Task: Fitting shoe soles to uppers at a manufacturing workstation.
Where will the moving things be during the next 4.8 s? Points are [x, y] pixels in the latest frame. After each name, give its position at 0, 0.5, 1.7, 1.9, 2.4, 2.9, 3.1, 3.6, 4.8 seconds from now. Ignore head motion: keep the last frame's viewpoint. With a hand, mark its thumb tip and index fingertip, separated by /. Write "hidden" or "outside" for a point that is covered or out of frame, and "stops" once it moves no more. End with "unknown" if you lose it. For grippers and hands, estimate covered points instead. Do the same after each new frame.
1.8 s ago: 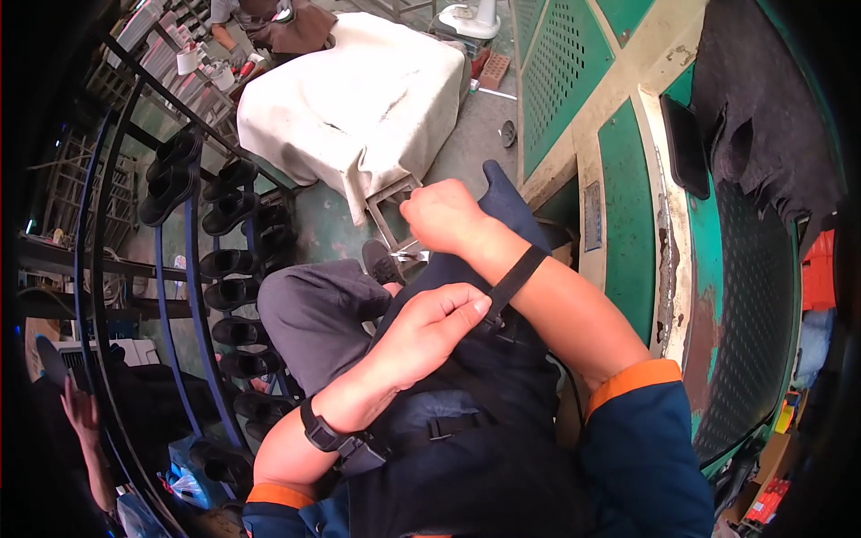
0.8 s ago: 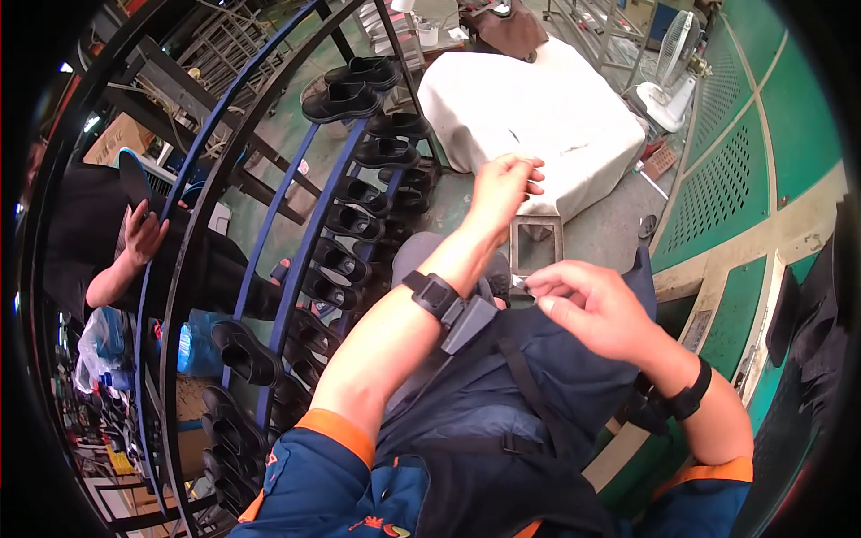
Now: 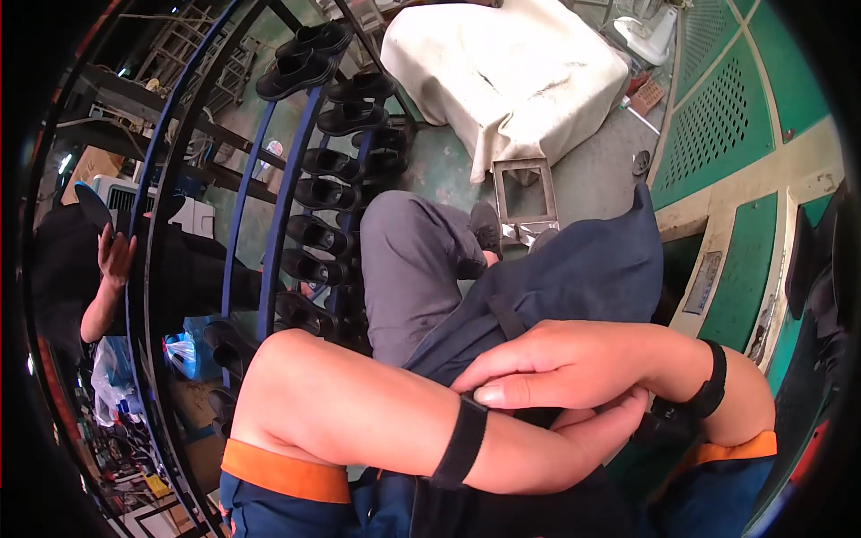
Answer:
left hand: [579, 421]/[591, 382] [607, 406]/[620, 378] [599, 449]/[599, 423] [608, 452]/[605, 431] [634, 400]/[639, 376] unknown
right hand: [490, 398]/[461, 395] [487, 385]/[506, 382] [464, 391]/[470, 412] [455, 398]/[462, 413] [431, 363]/[431, 365] [355, 399]/[360, 418] [363, 410]/[374, 410] [382, 420]/[408, 416] [384, 357]/[401, 354]

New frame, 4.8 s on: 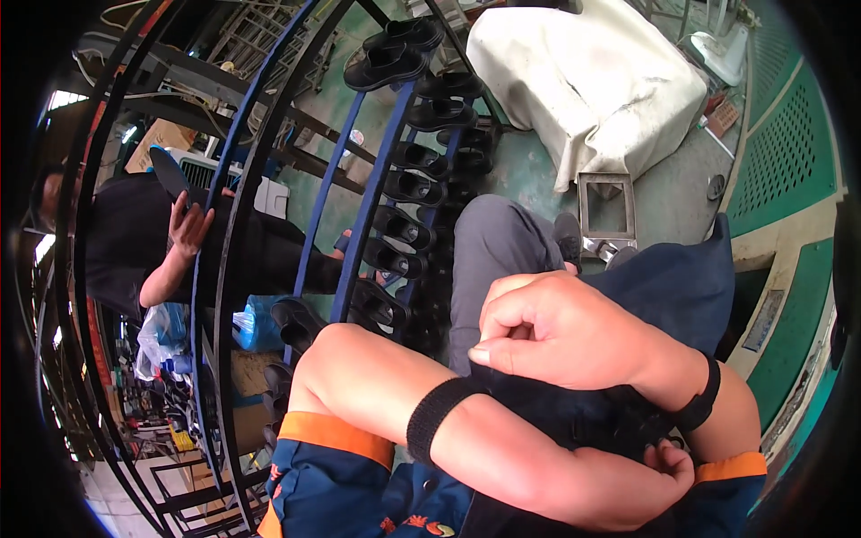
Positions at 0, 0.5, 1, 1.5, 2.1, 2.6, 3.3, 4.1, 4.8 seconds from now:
left hand: [642, 479]/[651, 458] [621, 499]/[626, 472] [695, 364]/[696, 351] [542, 148]/[552, 142] [569, 189]/[568, 185] [503, 215]/[511, 200] [526, 209]/[527, 197] [585, 231]/[603, 221] [601, 289]/[605, 277]
right hand: [484, 356]/[497, 355] [476, 378]/[489, 374] [520, 334]/[499, 335] [501, 304]/[516, 257] [498, 296]/[505, 258] [784, 245]/[781, 228] unknown

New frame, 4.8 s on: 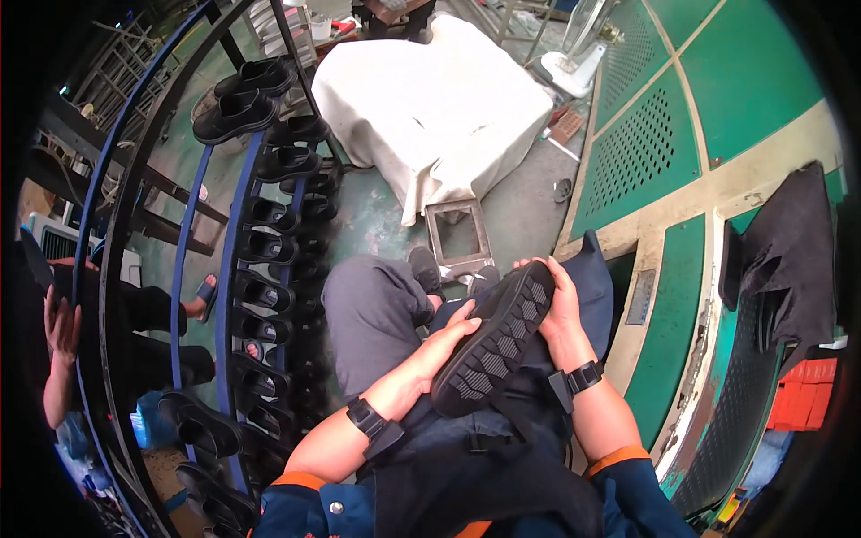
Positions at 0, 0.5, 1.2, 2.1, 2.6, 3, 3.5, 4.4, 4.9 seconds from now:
black slip-on shoe: [494, 339] [479, 335] [470, 352] [483, 364] [330, 281] [285, 354] hidden hidden hidden
olive green shoe last: hidden hidden hidden hidden [485, 74] [437, 90] [437, 90] hidden hidden
black slip-on shoe: hidden hidden hidden hidden hidden hidden hidden [757, 309] [742, 356]
olive green shoe last: hidden hidden hidden hidden hidden hidden hidden [774, 288] [766, 344]
left hand: [482, 318]/[480, 303] [466, 267]/[454, 256] [479, 268]/[497, 270] [467, 396]/[454, 330] [323, 372]/[288, 270] [392, 381]/[353, 366] [237, 305]/[217, 287] [409, 270]/[401, 253] [396, 265]/[400, 256]
right hand: [549, 258]/[534, 259] [511, 259]/[498, 262] [489, 279]/[474, 285] [499, 262]/[481, 257] [540, 145]/[505, 147] [368, 313]/[335, 298] [481, 264]/[455, 247] [766, 296]/[769, 296] [759, 352]/[754, 354]

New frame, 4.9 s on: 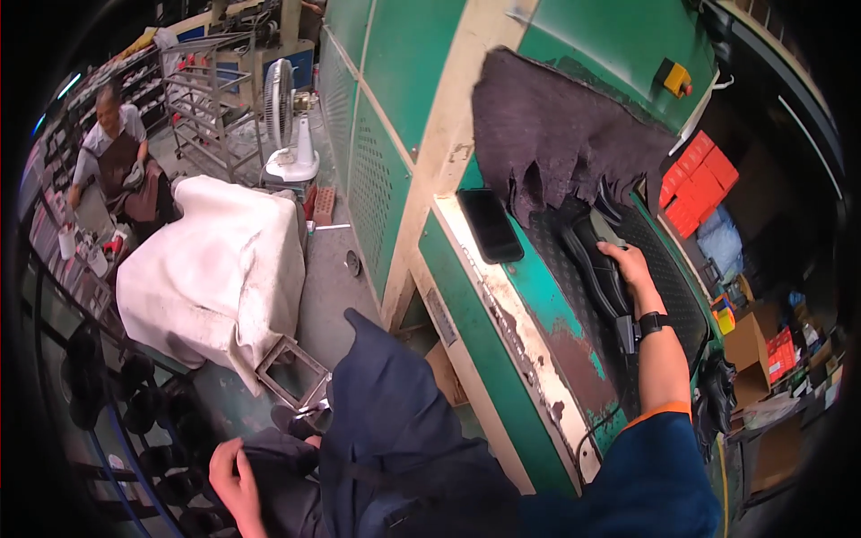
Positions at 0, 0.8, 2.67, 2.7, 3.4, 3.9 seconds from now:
black slip-on shoe: [592, 262] [359, 454] [350, 494] [338, 479] [328, 470] [241, 479]
olive green shoe last: [605, 231] [315, 437] hidden hidden hidden [360, 427]
left hand: [240, 454]/[238, 445] [337, 465]/[316, 441] [312, 423]/[319, 411] [305, 419]/[313, 407] [331, 499]/[340, 478] outside/[274, 502]
right hand: [603, 245]/[604, 247] [363, 354]/[339, 370] [308, 423]/[307, 429] [304, 420]/[303, 428] [272, 379]/[264, 392] [329, 410]/[312, 426]

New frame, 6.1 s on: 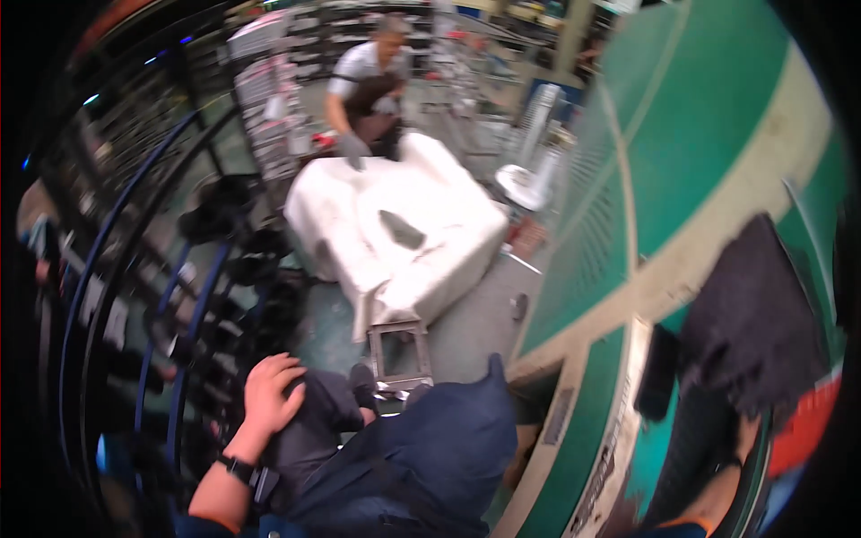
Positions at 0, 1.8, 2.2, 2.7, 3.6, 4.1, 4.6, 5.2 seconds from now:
black slip-on shoe: hidden hidden hidden hidden [348, 481] [397, 446] [393, 447] [369, 448]
left hand: [302, 388]/[302, 371] [266, 324]/[275, 303] [309, 381]/[308, 372] [310, 378]/[310, 366] [427, 483]/[447, 406] [375, 416]/[391, 413] [387, 377]/[404, 391] [375, 372]/[401, 373]
right hand: [755, 408]/[771, 401] [748, 421]/[758, 419] unknown

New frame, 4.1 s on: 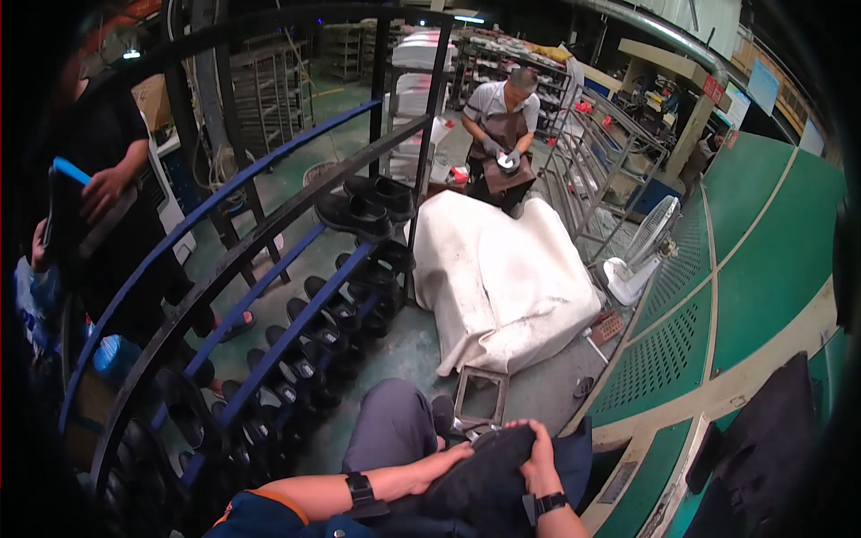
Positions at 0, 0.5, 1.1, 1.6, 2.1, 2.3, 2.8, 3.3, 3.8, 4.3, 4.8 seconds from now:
black slip-on shoe: [487, 477] [477, 478] [464, 474] [454, 481] [465, 476] [479, 464] [480, 481] [381, 396] [353, 407] [243, 330] hidden
olive green shoe last: hidden hidden hidden hidden hidden hidden hidden [495, 335] [500, 279] stops
left hand: [476, 447]/[482, 447] [492, 415]/[492, 431] [490, 409]/[501, 415] [488, 427]/[499, 431] [504, 423]/[509, 422] [472, 441]/[487, 454] [469, 477]/[481, 460] [362, 448]/[392, 401] [402, 460]/[392, 443] [364, 385]/[359, 353] [408, 393]/[411, 378]
right hand: [530, 423]/[519, 425] [530, 420]/[512, 424] [506, 419]/[490, 420] [487, 435]/[478, 436] [514, 426]/[500, 426] [531, 400]/[514, 403] [522, 408]/[511, 403] [565, 377]/[534, 368] [410, 422]/[384, 404] [494, 403]/[475, 398] [765, 430]/[758, 422]

